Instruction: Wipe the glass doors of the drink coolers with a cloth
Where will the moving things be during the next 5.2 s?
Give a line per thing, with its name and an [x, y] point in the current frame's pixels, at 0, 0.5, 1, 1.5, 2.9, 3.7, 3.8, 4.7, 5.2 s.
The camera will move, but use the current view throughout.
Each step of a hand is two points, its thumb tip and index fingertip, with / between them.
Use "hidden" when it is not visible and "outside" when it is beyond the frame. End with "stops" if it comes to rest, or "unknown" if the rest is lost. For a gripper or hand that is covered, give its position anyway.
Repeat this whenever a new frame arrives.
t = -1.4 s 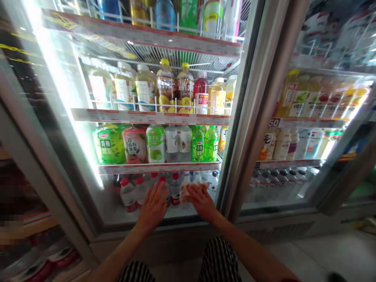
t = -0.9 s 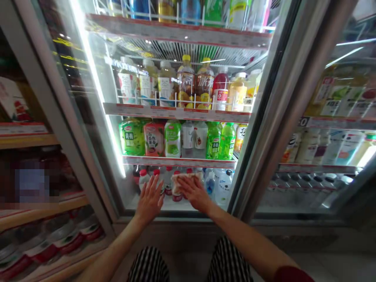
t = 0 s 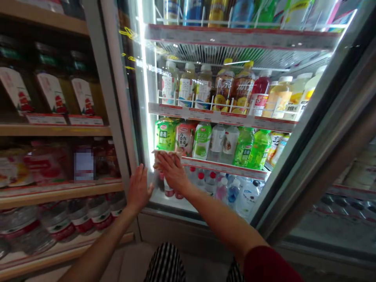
beige cleaning cloth: [164, 159] [152, 149] [197, 103] [253, 100] [260, 108] [220, 89] [188, 74] [170, 61] [190, 55]
left hand: [152, 183]/[148, 168] [146, 166]/[138, 150] [168, 140]/[162, 125] [204, 127]/[202, 110] [270, 124]/[277, 101] [223, 103]/[228, 87] [199, 86]/[195, 67] [188, 77]/[182, 58] [199, 72]/[197, 52]
right hand: [166, 178]/[157, 168] [154, 154]/[145, 146] [193, 125]/[184, 113] [234, 126]/[235, 108] [253, 133]/[255, 116] [279, 109]/[290, 88] [276, 110]/[284, 90] [275, 111]/[278, 97] [275, 111]/[276, 98]

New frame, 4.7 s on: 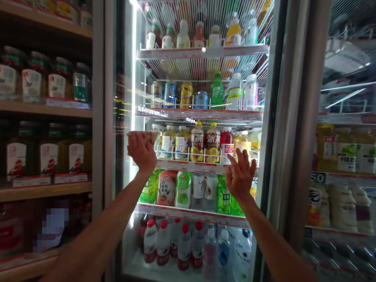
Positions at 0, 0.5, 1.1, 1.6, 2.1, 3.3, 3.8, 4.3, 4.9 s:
beige cleaning cloth: [145, 138] [159, 133] [203, 160] [171, 141] [208, 138] [195, 96] [136, 92] [128, 117] [173, 160]
left hand: [159, 146]/[155, 134] [167, 142]/[164, 130] [195, 164]/[200, 154] [173, 150]/[173, 139] [203, 156]/[200, 135] [142, 144]/[132, 130] [121, 155]/[115, 141] [115, 154]/[110, 142] [163, 158]/[160, 144]
right hand: [229, 167]/[228, 156] [229, 167]/[228, 157] [229, 168]/[229, 158] [228, 170]/[227, 159] [200, 158]/[197, 142] [183, 112]/[179, 97] [135, 108]/[128, 97] [132, 132]/[121, 124] [184, 157]/[172, 151]

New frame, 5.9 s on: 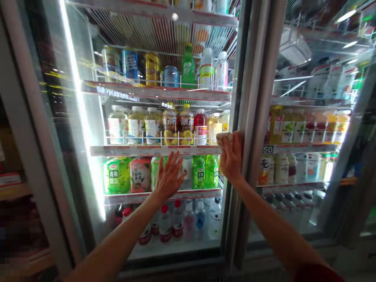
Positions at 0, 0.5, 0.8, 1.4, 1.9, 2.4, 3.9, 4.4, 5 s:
beige cleaning cloth: [228, 140] [192, 165] [180, 149] [138, 195] [134, 177] [95, 170] [132, 182] [168, 192] [129, 186]
left hand: [184, 174]/[184, 160] [167, 187]/[165, 172] [153, 191]/[149, 176] [121, 201]/[113, 186] [130, 200]/[121, 185] [113, 174]/[97, 164] [131, 189]/[128, 178] [159, 200]/[165, 189] [149, 193]/[148, 182]
right hand: [218, 162]/[216, 151] [194, 177]/[186, 168] [178, 172]/[172, 160] [146, 193]/[131, 188] [134, 197]/[126, 189] [190, 174]/[186, 163] [190, 177]/[187, 168] [192, 178]/[188, 171] [199, 185]/[196, 173]

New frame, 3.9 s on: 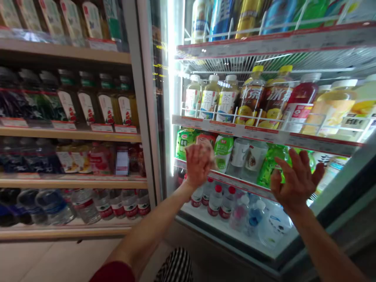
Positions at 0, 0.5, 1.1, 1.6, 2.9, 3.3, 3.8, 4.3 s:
beige cleaning cloth: [204, 154] [237, 177] [205, 157] [239, 167] [257, 205] [246, 192] [255, 162] [221, 171]
left hand: [202, 160]/[202, 149] [226, 180]/[235, 173] [219, 171]/[223, 160] [241, 175]/[245, 163] [227, 205]/[231, 190] [218, 199]/[218, 185] [209, 189]/[204, 174] [197, 182]/[194, 168]
right hand: [275, 170]/[275, 159] [280, 173]/[277, 162] [289, 186]/[289, 169] [297, 207]/[292, 188] [258, 221]/[249, 208] [243, 208]/[236, 194] [236, 192]/[233, 176] [221, 189]/[215, 174]

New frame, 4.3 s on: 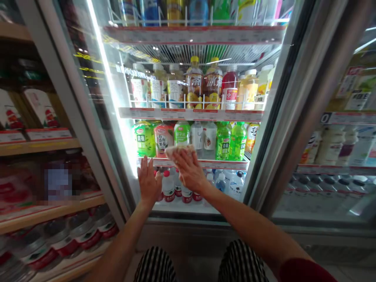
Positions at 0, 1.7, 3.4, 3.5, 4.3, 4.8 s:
beige cleaning cloth: [179, 153] [126, 147] [168, 156] [133, 152] [191, 155] [213, 155]
left hand: [159, 171]/[153, 158] [136, 148]/[125, 136] [169, 160]/[168, 147] [145, 154]/[135, 141] [193, 160]/[196, 150] [208, 165]/[210, 152]
right hand: [182, 170]/[173, 156] [216, 169]/[213, 158] [216, 170]/[217, 158] [216, 170]/[217, 158] [225, 170]/[227, 157] [210, 173]/[206, 159]

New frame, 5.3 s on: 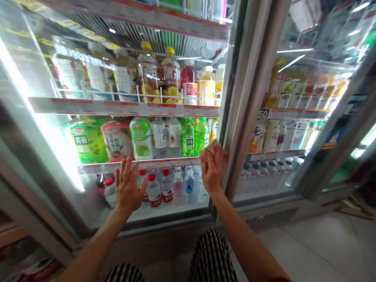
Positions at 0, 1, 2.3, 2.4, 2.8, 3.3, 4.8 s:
beige cleaning cloth: [214, 152] [194, 157] [83, 157] [42, 175] [175, 144] [212, 136] [183, 117]
left hand: [148, 176]/[139, 162] [136, 186]/[128, 171] [47, 203]/[19, 191] [41, 204]/[13, 192] [61, 184]/[32, 169] [108, 153]/[86, 135] [128, 141]/[113, 119]
right hand: [200, 160]/[202, 149] [184, 168]/[188, 156] [84, 176]/[69, 164] [50, 193]/[30, 184] [164, 155]/[166, 141] [196, 146]/[204, 132] [177, 132]/[175, 114]

